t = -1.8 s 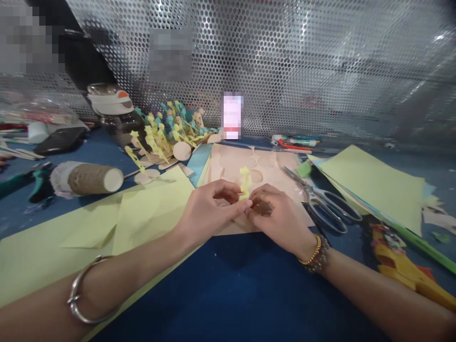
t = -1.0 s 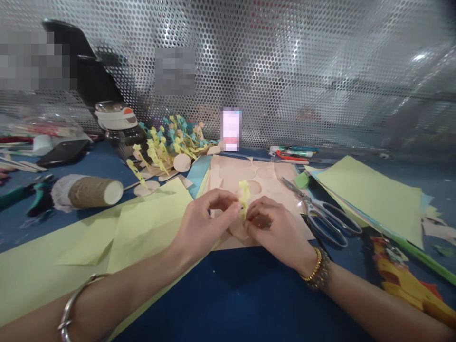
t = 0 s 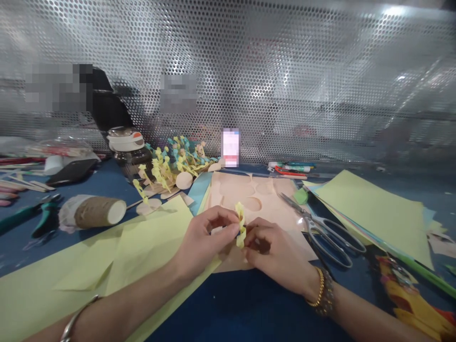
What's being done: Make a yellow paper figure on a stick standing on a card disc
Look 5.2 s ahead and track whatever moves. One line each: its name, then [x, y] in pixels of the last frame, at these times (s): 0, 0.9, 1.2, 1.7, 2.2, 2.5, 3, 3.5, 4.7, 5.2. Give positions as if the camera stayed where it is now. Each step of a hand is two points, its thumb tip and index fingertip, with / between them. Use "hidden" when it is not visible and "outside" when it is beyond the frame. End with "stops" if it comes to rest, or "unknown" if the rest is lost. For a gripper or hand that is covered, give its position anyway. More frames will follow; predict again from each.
left hand: [239, 225]/[237, 225] [236, 229]/[236, 205] [233, 233]/[237, 203] [240, 243]/[243, 207] [245, 243]/[245, 209] [248, 242]/[248, 208] [248, 234]/[241, 240] [243, 234]/[243, 241] [240, 227]/[236, 227] [234, 217]/[237, 215]

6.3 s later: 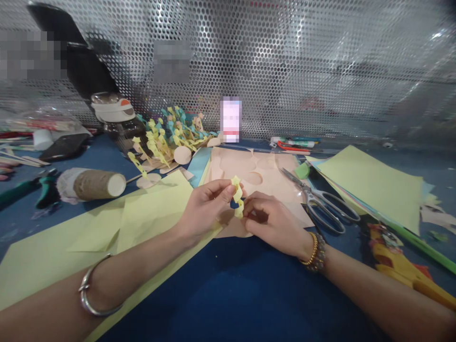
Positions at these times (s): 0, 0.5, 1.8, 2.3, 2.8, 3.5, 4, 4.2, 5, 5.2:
yellow paper figure on a stick with card disc base: [238, 199] [239, 199] [249, 192] [250, 193] [246, 193] [243, 154] [235, 161] [234, 161] [230, 163] [229, 153]
left hand: [237, 187]/[241, 197] [236, 185]/[243, 195] [246, 200]/[247, 187] [249, 204]/[247, 189] [234, 187]/[243, 182] [205, 174]/[210, 170] [207, 176]/[213, 173] [207, 176]/[215, 173] [247, 232]/[263, 218] [248, 232]/[262, 222]
right hand: [247, 221]/[244, 224] [248, 221]/[243, 223] [249, 210]/[245, 214] [248, 212]/[243, 214] [246, 211]/[246, 214] [240, 165]/[239, 160] [242, 166]/[241, 162] [249, 163]/[248, 159] [224, 167]/[224, 164] [222, 162]/[224, 161]

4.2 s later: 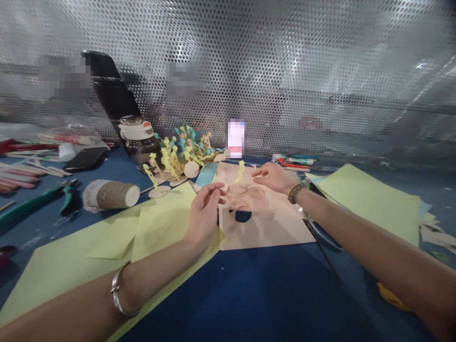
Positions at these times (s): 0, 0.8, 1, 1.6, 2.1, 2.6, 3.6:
yellow paper figure on a stick with card disc base: [240, 176] [236, 178] [235, 169] [220, 125] [192, 164] [194, 157] [244, 179]
left hand: [218, 190]/[224, 188] [253, 244]/[268, 230] [254, 243]/[267, 234] [255, 242]/[263, 242] [263, 247]/[265, 236] [259, 247]/[263, 240] [198, 164]/[189, 173]
right hand: [254, 178]/[253, 174] [231, 182]/[231, 178] [229, 177]/[230, 176] [216, 132]/[222, 134] [193, 175]/[193, 172] [190, 170]/[190, 167] [232, 194]/[229, 196]

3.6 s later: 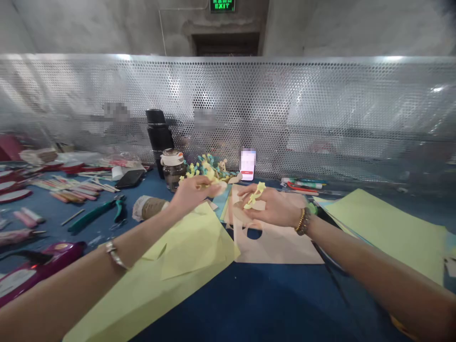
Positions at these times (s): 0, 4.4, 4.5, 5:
left hand: [221, 186]/[214, 192] [194, 189]/[189, 191] [226, 240]/[221, 239] [300, 274]/[306, 284]
right hand: [245, 209]/[243, 210] [298, 244]/[291, 237] [297, 255]/[288, 240] [302, 260]/[294, 260]

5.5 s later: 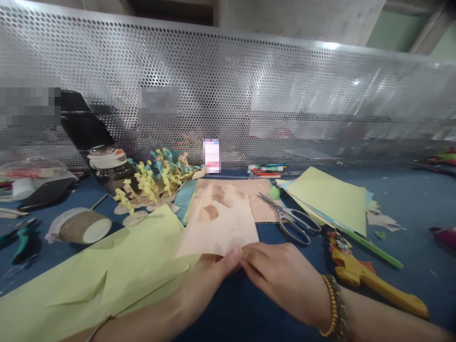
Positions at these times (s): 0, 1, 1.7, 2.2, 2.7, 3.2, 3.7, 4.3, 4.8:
peach card sheet with circular cutouts: [222, 223] [228, 230] [228, 232] [224, 225] [228, 225] [233, 239] [218, 254] [206, 233] [179, 216]
silver scissors: [286, 217] [286, 217] [285, 213] [290, 191] [294, 210] [296, 214] [289, 228] [272, 221] [268, 237]
left hand: [240, 246]/[248, 239] [229, 239]/[228, 224] [230, 240]/[225, 223] [225, 234]/[223, 219] [215, 234]/[219, 237] unknown
right hand: [244, 263]/[242, 265] [308, 230]/[288, 223] [293, 221]/[300, 224] [287, 205]/[290, 219] [278, 213]/[274, 221] [275, 219]/[278, 222] [261, 241]/[262, 246] [244, 242]/[254, 237] [268, 250]/[254, 254]

